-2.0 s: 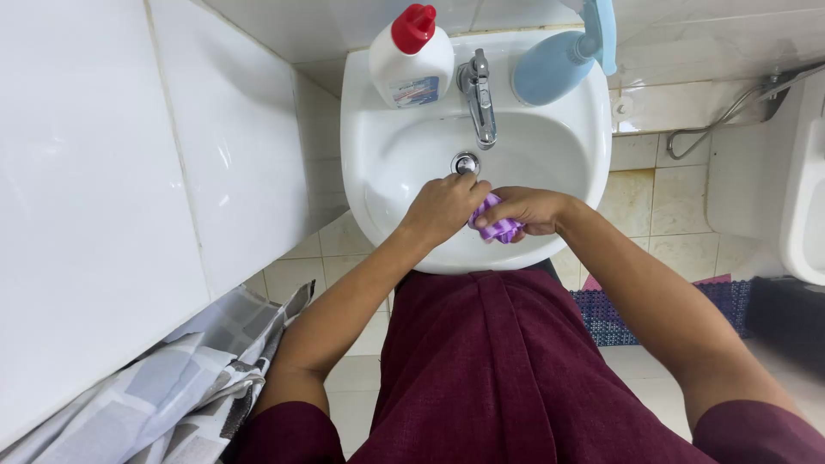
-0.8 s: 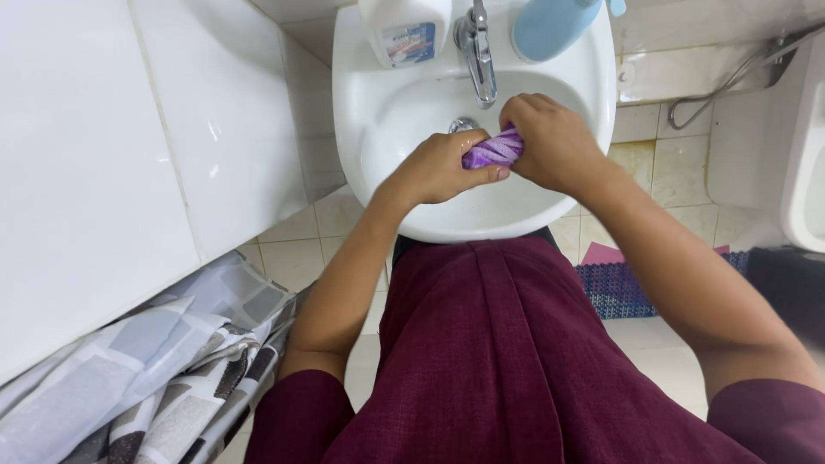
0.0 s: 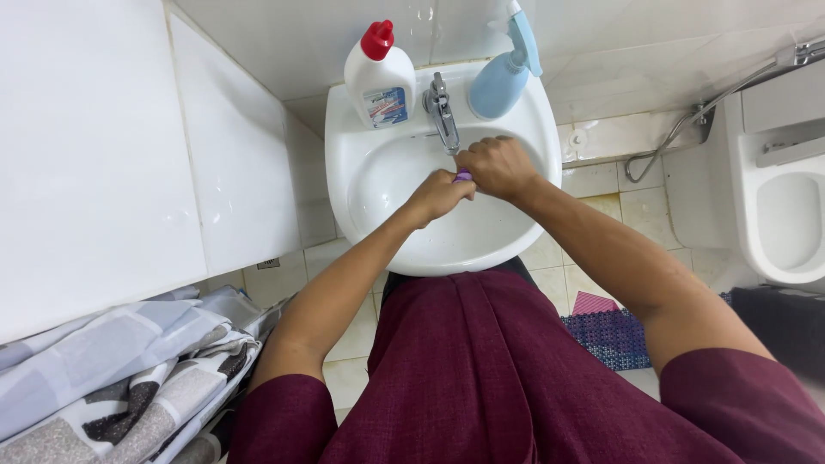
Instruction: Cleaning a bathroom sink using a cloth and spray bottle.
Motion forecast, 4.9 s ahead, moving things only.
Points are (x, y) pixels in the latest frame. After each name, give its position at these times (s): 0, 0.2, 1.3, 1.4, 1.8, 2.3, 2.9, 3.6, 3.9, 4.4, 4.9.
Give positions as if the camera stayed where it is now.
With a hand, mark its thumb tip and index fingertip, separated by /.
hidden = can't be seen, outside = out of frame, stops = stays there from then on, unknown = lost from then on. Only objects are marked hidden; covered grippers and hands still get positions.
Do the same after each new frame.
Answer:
purple striped cloth: (463, 177) (460, 175) (432, 198) (433, 194) (444, 186) (453, 173) (443, 176) (456, 170) (468, 179) (466, 188) (464, 197)
left hand: (471, 192)/(463, 202) (468, 190)/(446, 194) (449, 207)/(434, 187) (452, 202)/(433, 185) (462, 193)/(448, 174) (463, 174)/(462, 162) (424, 159)/(425, 149) (439, 147)/(454, 153) (457, 159)/(452, 154) (434, 155)/(463, 152) (447, 165)/(449, 156)
right hand: (467, 171)/(471, 168) (455, 162)/(458, 160) (450, 121)/(470, 111) (445, 115)/(464, 115) (469, 100)/(475, 96) (462, 166)/(448, 184) (430, 151)/(426, 159) (465, 146)/(458, 144) (463, 150)/(451, 165) (441, 160)/(453, 168) (457, 157)/(447, 171)

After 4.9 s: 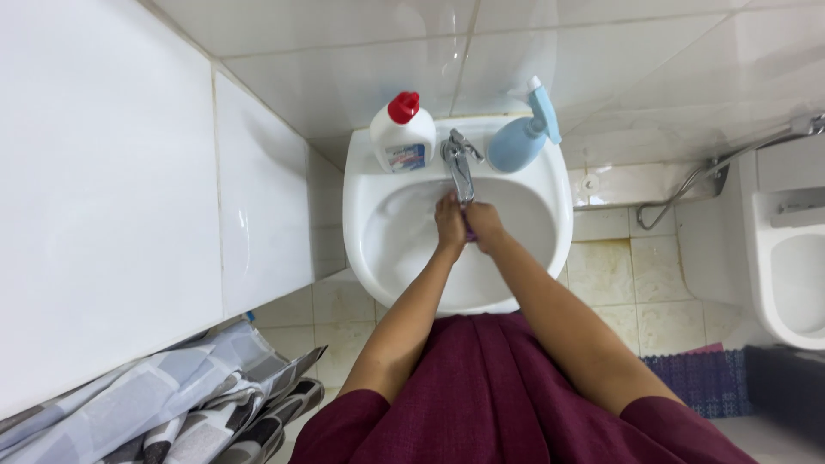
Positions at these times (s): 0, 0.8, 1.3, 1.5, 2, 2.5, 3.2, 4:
purple striped cloth: (469, 233) hidden hidden hidden (458, 224) (477, 229) (454, 220) (462, 216)
left hand: (455, 201)/(457, 192) (450, 198)/(456, 208) (464, 204)/(458, 196) (453, 199)/(459, 197) (439, 201)/(457, 205) (475, 208)/(467, 206) (433, 203)/(446, 207) (454, 205)/(455, 203)
right hand: (465, 195)/(455, 207) (460, 201)/(447, 206) (467, 190)/(447, 198) (468, 197)/(452, 205) (465, 198)/(456, 199) (467, 197)/(439, 217) (455, 201)/(450, 208) (462, 206)/(454, 210)

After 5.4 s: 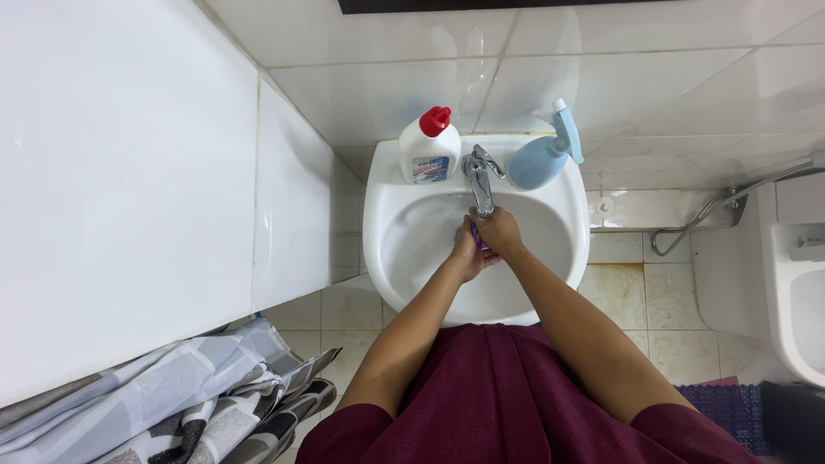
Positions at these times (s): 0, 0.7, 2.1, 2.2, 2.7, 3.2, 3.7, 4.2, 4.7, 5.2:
purple striped cloth: (477, 235) (483, 236) (483, 255) (479, 250) (481, 245) (491, 266) (485, 271) (486, 261) (491, 263) (478, 275)
left hand: (469, 216)/(494, 225) (487, 248)/(484, 218) (469, 261)/(465, 259) (472, 256)/(464, 256) (488, 259)/(473, 258) (489, 273)/(485, 276) (467, 267)/(461, 265) (490, 274)/(473, 279) (479, 277)/(480, 263) (465, 274)/(460, 275)
right hand: (475, 212)/(483, 220) (491, 226)/(484, 227) (487, 270)/(496, 265) (486, 260)/(496, 258) (476, 230)/(485, 233) (495, 287)/(498, 261) (476, 288)/(479, 284) (473, 245)/(489, 251) (503, 276)/(496, 251) (473, 289)/(487, 293)

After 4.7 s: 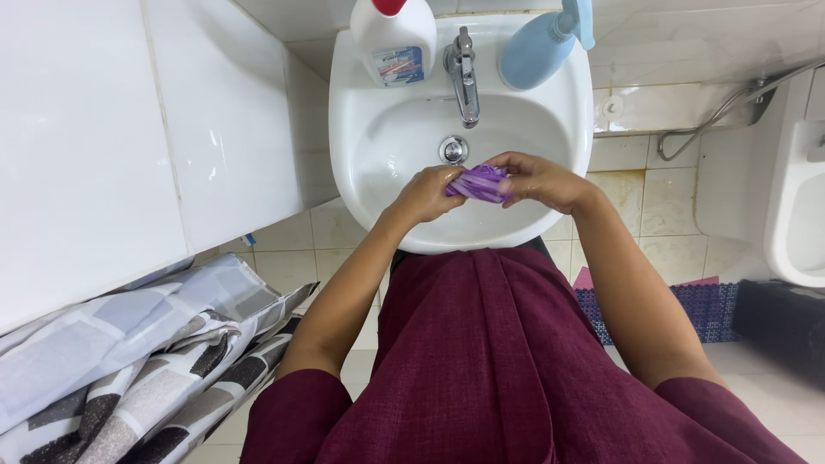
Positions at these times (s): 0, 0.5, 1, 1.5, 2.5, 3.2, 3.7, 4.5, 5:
purple striped cloth: (480, 184) (466, 200) (472, 184) (460, 163) (415, 193) (583, 160) (631, 112) (608, 115) (584, 158)
white cleaner bottle with red cap: (393, 41) (393, 41) (393, 41) (393, 41) (416, 131) (744, 172) (729, 61) (645, 98) (645, 98)
left hand: (467, 202)/(467, 186) (452, 199)/(446, 201) (468, 203)/(458, 204) (441, 158)/(436, 147) (437, 197)/(431, 187) (600, 171)/(587, 149) (632, 126)/(633, 84) (612, 130)/(609, 89) (567, 143)/(561, 145)
right hand: (494, 198)/(486, 170) (461, 216)/(477, 219) (460, 167)/(479, 173) (465, 192)/(480, 174) (395, 160)/(423, 116) (702, 189)/(737, 170) (691, 78)/(713, 67) (597, 97)/(635, 68) (616, 180)/(620, 162)

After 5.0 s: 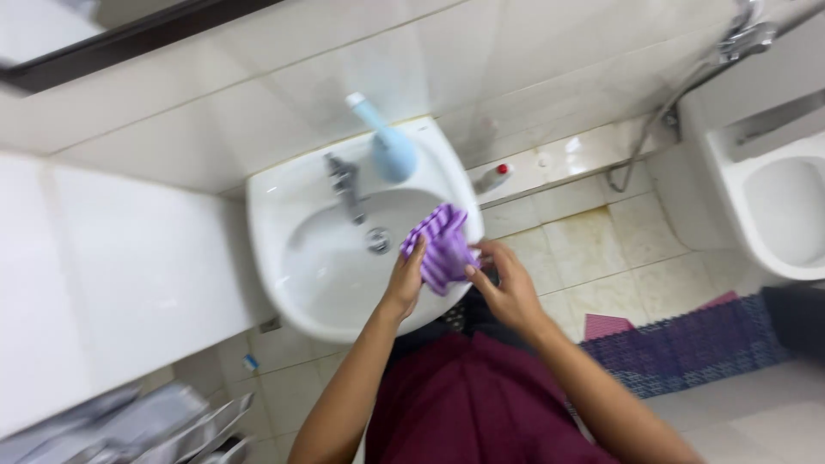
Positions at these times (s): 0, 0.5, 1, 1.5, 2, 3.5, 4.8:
purple striped cloth: (441, 247) (369, 303) (321, 319) (331, 314) (326, 321) (213, 374) (237, 366)
light blue spray bottle: (389, 148) (389, 148) (389, 148) (389, 148) (389, 148) (458, 336) hidden
left hand: (421, 238)/(431, 229) (306, 304)/(350, 281) (295, 323)/(329, 299) (281, 318)/(310, 294) (303, 320)/(311, 280) (210, 386)/(199, 368) (246, 382)/(225, 359)
right hand: (468, 270)/(473, 246) (399, 305)/(388, 259) (387, 283)/(383, 253) (356, 293)/(344, 265) (322, 311)/(306, 292) (389, 360)/(379, 349) unknown

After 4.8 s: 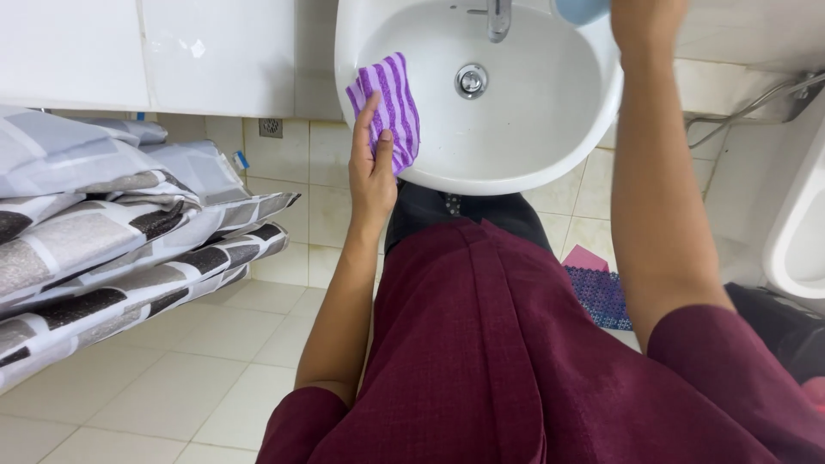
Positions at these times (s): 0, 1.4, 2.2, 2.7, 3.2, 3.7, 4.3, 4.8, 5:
purple striped cloth: (389, 111) (503, 80) (395, 122) (387, 88) (430, 53) (471, 55) (494, 135) (499, 150) (493, 142)
left hand: (389, 131)/(381, 97) (349, 82)/(325, 53) (352, 76)/(326, 45) (354, 74)/(326, 42) (350, 76)/(322, 39) (349, 74)/(322, 39) (430, 111)/(447, 85) (442, 104)/(458, 90) (445, 107)/(458, 89)

